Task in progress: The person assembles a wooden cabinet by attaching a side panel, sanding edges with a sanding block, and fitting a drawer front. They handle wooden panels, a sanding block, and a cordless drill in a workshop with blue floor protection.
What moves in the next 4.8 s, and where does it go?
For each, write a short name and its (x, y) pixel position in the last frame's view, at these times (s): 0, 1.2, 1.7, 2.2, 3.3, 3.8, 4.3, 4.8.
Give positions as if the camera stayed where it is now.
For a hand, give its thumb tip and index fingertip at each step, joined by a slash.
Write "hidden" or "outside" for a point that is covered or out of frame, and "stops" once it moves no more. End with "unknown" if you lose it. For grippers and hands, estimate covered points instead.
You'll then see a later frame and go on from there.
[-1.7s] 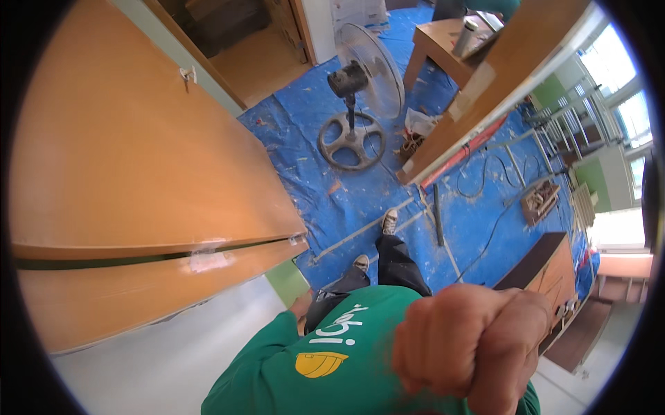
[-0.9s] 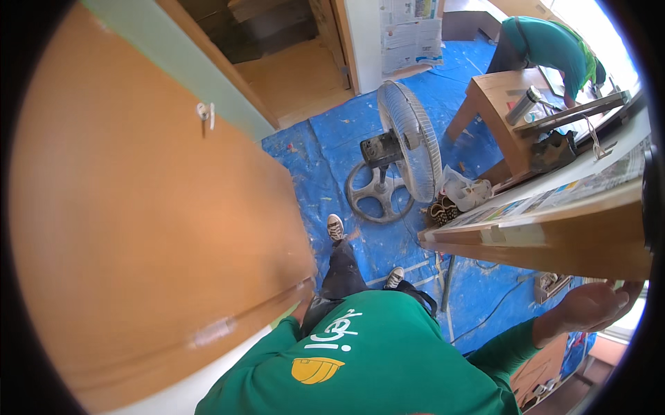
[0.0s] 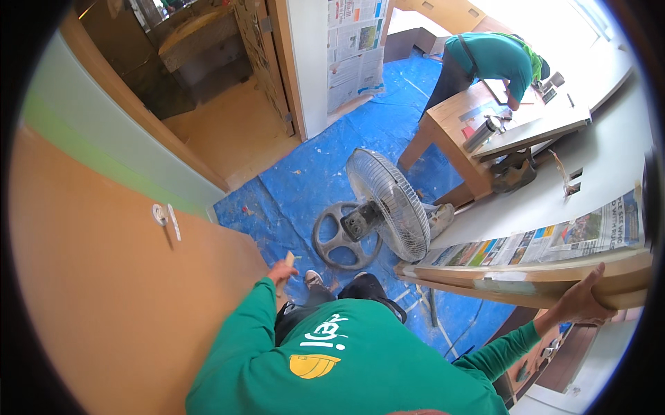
wooden sanding block: (287, 266) (297, 243) (404, 217) (390, 309) (408, 313) (426, 311) (424, 353) (398, 405)
left hand: (298, 272)/(291, 270) (310, 253)/(306, 244) (437, 205)/(436, 199) (380, 327)/(405, 305) (395, 328)/(415, 307) (408, 327)/(427, 308) (397, 359)/(415, 345) (370, 399)/(393, 396)
right hand: (602, 260)/(613, 305) (597, 260)/(610, 302) (595, 259)/(610, 301) (598, 262)/(612, 303) (598, 260)/(614, 301) (591, 262)/(612, 306) (510, 318)/(540, 333) (336, 372)/(327, 372)

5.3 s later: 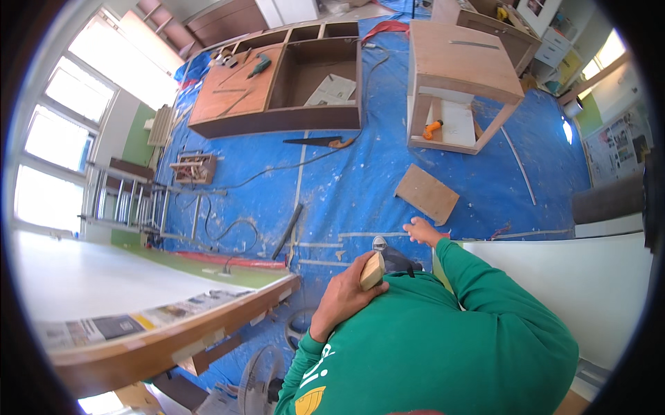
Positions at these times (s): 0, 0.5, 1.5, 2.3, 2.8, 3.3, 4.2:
wooden sanding block: (372, 271) (365, 197) (351, 90) (261, 124) (234, 108) (256, 98) (256, 98)
orange cordless drill: (432, 129) (432, 129) (432, 129) (432, 129) (434, 130) (436, 134) (296, 71)
left hand: (388, 285)/(374, 252) (375, 220)/(362, 199) (361, 90)/(357, 100) (268, 120)/(261, 130) (238, 107)/(233, 113) (284, 100)/(277, 93) (312, 105)/(311, 109)
right hand: (405, 226)/(411, 225) (429, 235)/(431, 240) (380, 115)/(384, 116) (400, 113)/(406, 116) (417, 131)/(425, 125) (424, 137)/(426, 133) (300, 70)/(300, 65)

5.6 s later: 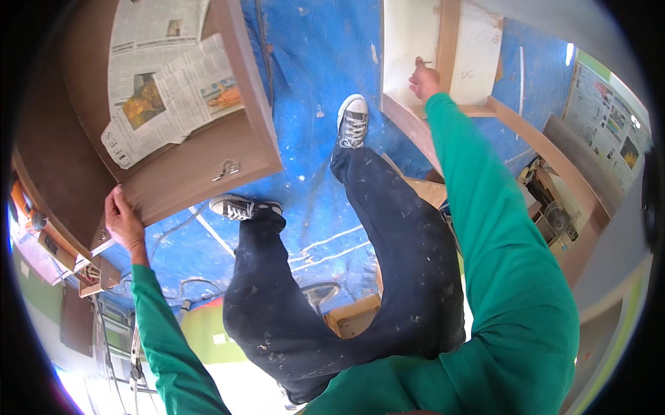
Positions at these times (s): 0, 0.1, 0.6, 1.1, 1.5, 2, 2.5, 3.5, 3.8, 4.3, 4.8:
short plywood strip: (448, 44) (448, 44) (448, 44) (448, 44) (439, 41) (431, 46) (447, 53) (254, 83) (208, 51) hidden outside
left hand: (119, 188)/(119, 185) (114, 193)/(116, 188) (114, 197)/(117, 191) (115, 210)/(117, 202) (122, 188)/(123, 184) (117, 192)/(116, 188) (117, 192)/(114, 185) (283, 91)/(273, 87) (303, 93)/(284, 75) (314, 73)/(294, 52) (135, 355)/(137, 337)
right hand: (419, 52)/(414, 65) (422, 56)/(415, 70) (446, 60)/(449, 61) (429, 61)/(437, 71) (436, 69)/(450, 77) (430, 67)/(442, 77) (453, 69)/(471, 77) outside outside (392, 1)/(391, 5) (181, 328)/(168, 313)

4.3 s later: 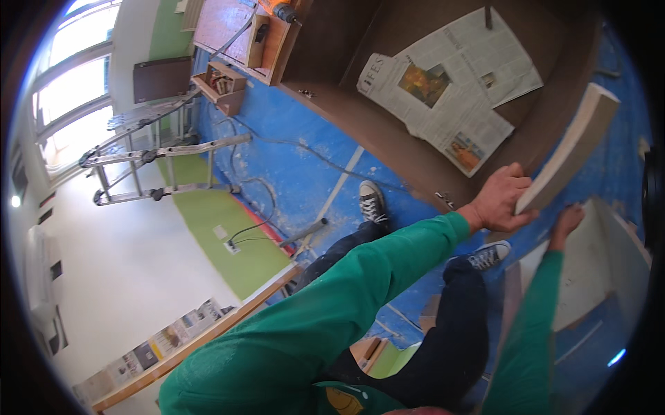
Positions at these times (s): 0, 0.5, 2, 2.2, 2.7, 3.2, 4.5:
orange cordless drill: (276, 7) (276, 7) (242, 80) (252, 295) outside outside outside
short plywood strip: (569, 150) (176, 257) (181, 272) (185, 268) (153, 308) hidden hidden
left hand: (531, 217)/(532, 197) (271, 206)/(322, 210) (221, 262)/(230, 270) (205, 250)/(220, 253) (152, 353)/(176, 329) unknown
right hand: (576, 202)/(573, 203) (346, 245)/(348, 227) (258, 99)/(287, 110) (290, 331)/(307, 339) outside outside outside

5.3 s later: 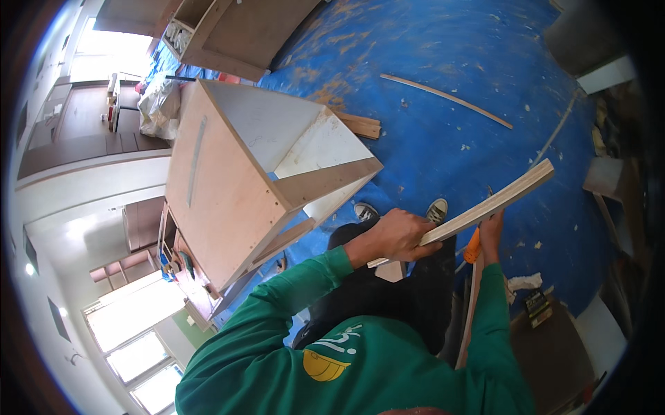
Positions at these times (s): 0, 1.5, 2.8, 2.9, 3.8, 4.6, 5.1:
short plywood strip: (468, 216) (375, 205) (426, 158) (416, 163) (326, 193) (331, 178) (334, 177)
left hand: (436, 247)/(426, 239) (370, 239)/(368, 227) (410, 174)/(402, 169) (410, 185)/(405, 173) (333, 197)/(328, 183) (338, 178)/(332, 167) (347, 180)/(335, 168)
right hand: (487, 207)/(491, 202) (466, 200)/(469, 197) (427, 143)/(434, 128) (414, 151)/(418, 136) (360, 183)/(362, 167) (357, 187)/(358, 170) (355, 198)/(353, 183)

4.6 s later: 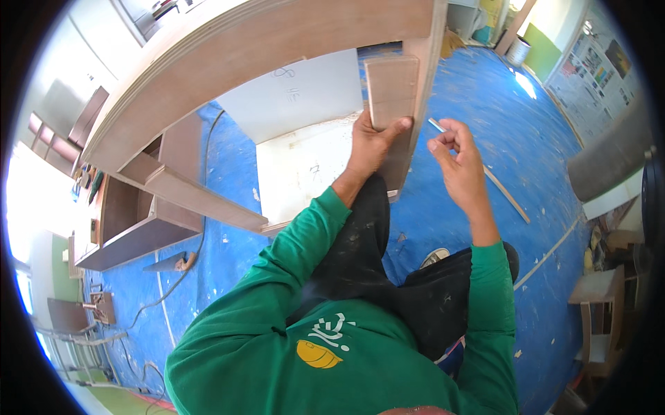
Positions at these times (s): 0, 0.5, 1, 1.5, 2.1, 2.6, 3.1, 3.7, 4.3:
short plywood strip: (393, 119) (400, 119) (400, 133) (397, 131) (396, 128) (397, 130) (401, 134) (402, 136) (394, 131)
left hand: (408, 120)/(402, 107) (420, 129)/(406, 110) (423, 133)/(413, 118) (420, 133)/(412, 113) (409, 125)/(404, 103) (413, 130)/(407, 110) (424, 134)/(412, 115) (427, 131)/(419, 120) (409, 140)/(411, 134)
right hand: (432, 142)/(442, 123) (434, 147)/(439, 125) (441, 140)/(452, 126) (442, 144)/(451, 132) (437, 146)/(444, 134) (432, 146)/(440, 135) (425, 150)/(429, 143) (423, 146)/(428, 140) (423, 158)/(429, 139)

